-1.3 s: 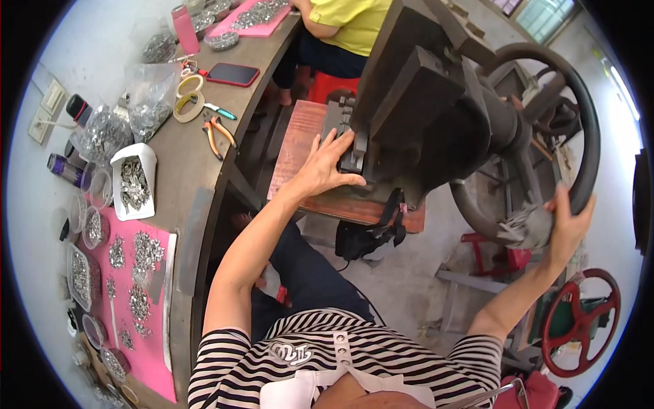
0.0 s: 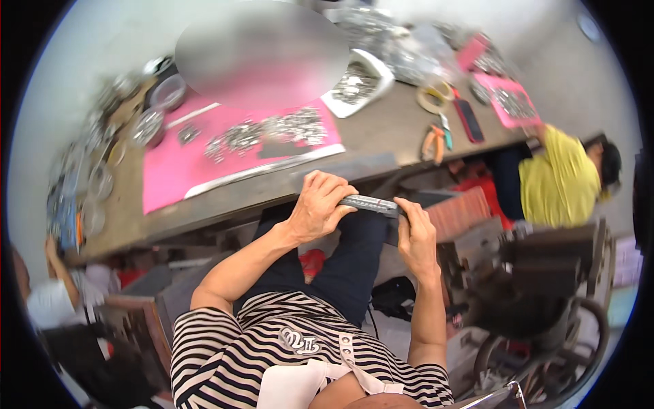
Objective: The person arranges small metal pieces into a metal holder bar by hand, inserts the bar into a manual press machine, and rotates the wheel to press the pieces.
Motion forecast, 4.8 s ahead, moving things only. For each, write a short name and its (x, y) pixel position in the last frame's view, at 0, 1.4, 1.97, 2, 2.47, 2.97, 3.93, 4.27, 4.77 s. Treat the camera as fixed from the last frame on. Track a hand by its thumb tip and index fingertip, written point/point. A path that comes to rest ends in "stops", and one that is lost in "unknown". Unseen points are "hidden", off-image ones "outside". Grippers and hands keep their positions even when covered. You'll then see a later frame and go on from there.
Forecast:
hinged metal holder bar: (370, 206) (243, 188) stops
thin silver link strip: hidden (252, 177) (252, 177) (255, 176) (297, 95) hidden hidden hidden hidden
left hand: (353, 210)/(352, 192) (187, 214)/(190, 204) (252, 193)/(238, 172) (254, 194)/(239, 172) (255, 192)/(238, 170) (255, 194)/(241, 176) (291, 133)/(290, 129) (300, 136)/(297, 133) (285, 151)/(283, 149)
right hand: (398, 217)/(401, 195) (282, 183)/(287, 160) (285, 175)/(284, 161) (284, 173)/(283, 161) (318, 105)/(315, 99) (307, 143)/(305, 141) (306, 150)/(308, 148) (313, 151)/(316, 148) (311, 149)/(317, 148)

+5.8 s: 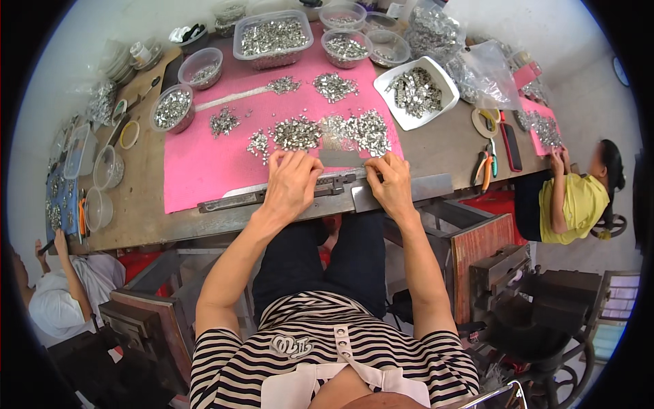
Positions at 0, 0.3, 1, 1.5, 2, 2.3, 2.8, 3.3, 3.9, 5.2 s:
left hand: (317, 171)/(317, 169) (318, 184)/(316, 180) (320, 176)/(322, 169) (339, 142)/(337, 134) (350, 124)/(349, 119) (332, 153)/(332, 150) (333, 155)/(333, 151) (337, 159)/(334, 154) (319, 163)/(317, 162) (278, 173)/(272, 150)
right hand: (368, 167)/(369, 165) (366, 167)/(368, 164) (339, 182)/(337, 178) (375, 135)/(372, 130) (366, 126)/(369, 124) (352, 162)/(354, 160) (355, 163)/(354, 160) (349, 163)/(351, 160) (330, 184)/(329, 179) (339, 175)/(336, 171)

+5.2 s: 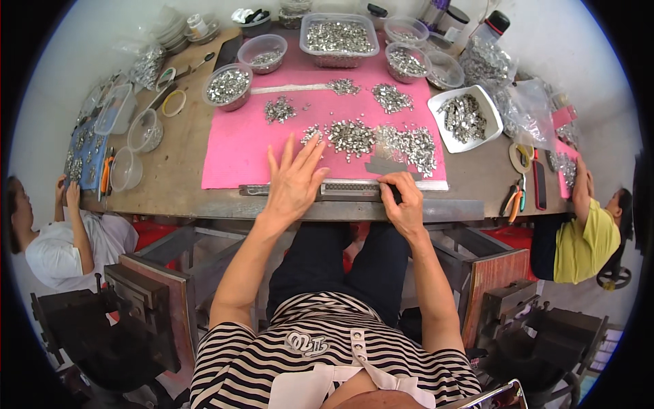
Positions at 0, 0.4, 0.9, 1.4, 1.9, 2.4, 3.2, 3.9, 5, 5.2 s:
left hand: (328, 171)/(325, 147) (307, 166)/(307, 158) (310, 161)/(310, 158) (318, 162)/(314, 159) (313, 167)/(311, 165) (328, 189)/(326, 185) (320, 162)/(317, 160) (318, 162)/(315, 161) (338, 191)/(337, 185) (339, 190)/(339, 184)
right hand: (384, 184)/(383, 180) (332, 160)/(325, 153) (339, 159)/(336, 154) (338, 153)/(335, 150) (342, 164)/(343, 161) (342, 192)/(342, 185) (333, 157)/(336, 154) (345, 187)/(345, 182) (352, 191)/(354, 186) (354, 190)/(355, 184)

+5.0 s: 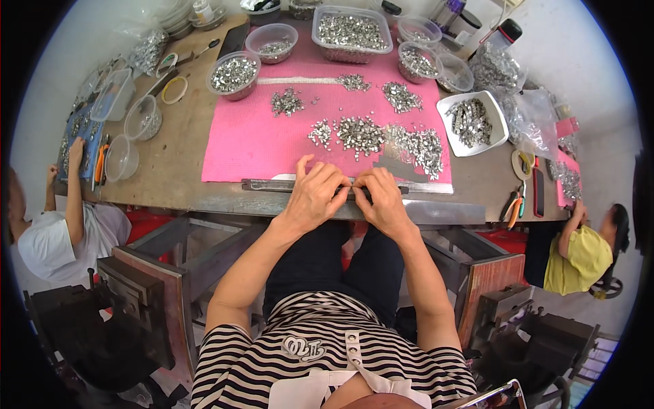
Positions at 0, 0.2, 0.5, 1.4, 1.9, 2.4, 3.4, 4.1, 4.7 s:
left hand: (344, 189)/(343, 184) (345, 188)/(345, 183) (336, 178)/(340, 164) (321, 157)/(320, 154) (320, 161)/(319, 160) (323, 160)/(320, 160) (351, 186)/(350, 181) (321, 154)/(320, 151) (359, 188)/(358, 185)
right hand: (358, 190)/(360, 185) (360, 189)/(361, 183) (363, 176)/(361, 168) (345, 163)/(344, 158) (345, 165)/(346, 162) (364, 188)/(366, 184) (372, 183)/(376, 180) (374, 191)/(375, 185) (388, 184)/(389, 180)

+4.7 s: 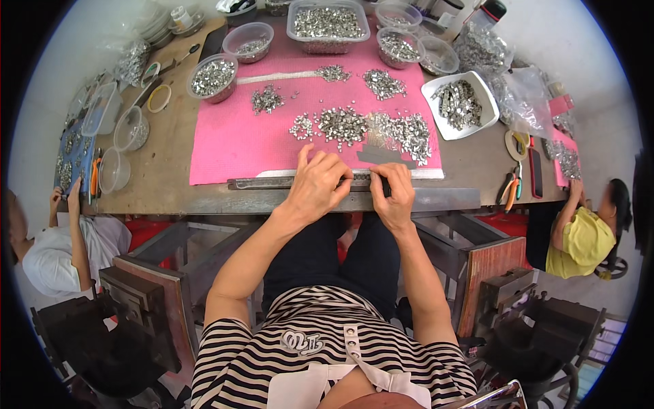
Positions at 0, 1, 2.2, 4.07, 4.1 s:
left hand: (346, 179)/(345, 176) (331, 156)/(328, 151) (336, 180)/(334, 173) (334, 172)/(337, 166) (336, 172)/(338, 166)
right hand: (375, 174)/(376, 169) (355, 149)/(352, 142) (351, 180)/(352, 175) (351, 174)/(352, 171) (352, 174)/(352, 171)

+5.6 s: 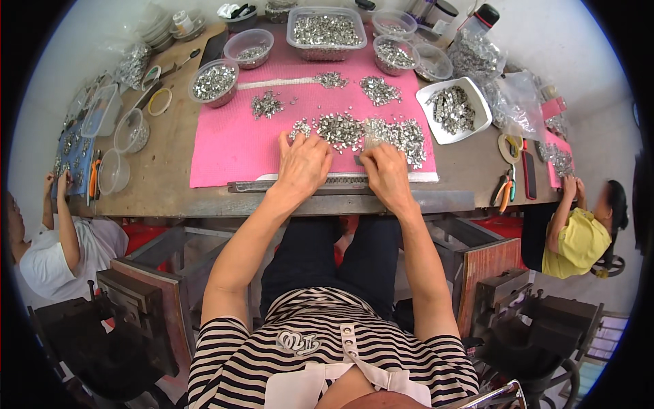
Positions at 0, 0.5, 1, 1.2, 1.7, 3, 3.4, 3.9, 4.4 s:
left hand: (330, 154)/(326, 152) (329, 154)/(324, 152) (342, 180)/(340, 177) (342, 179)/(341, 176) (355, 180)/(346, 164) (336, 164)/(333, 162) (336, 163)/(334, 161) (334, 166)/(332, 163) (329, 177)/(328, 172)
right hand: (364, 159)/(367, 157) (358, 175)/(358, 171) (363, 159)/(366, 157) (361, 176)/(362, 173) (365, 158)/(363, 147) (364, 181)/(365, 177) (353, 154)/(355, 150) (368, 180)/(368, 177) (354, 162)/(355, 157)

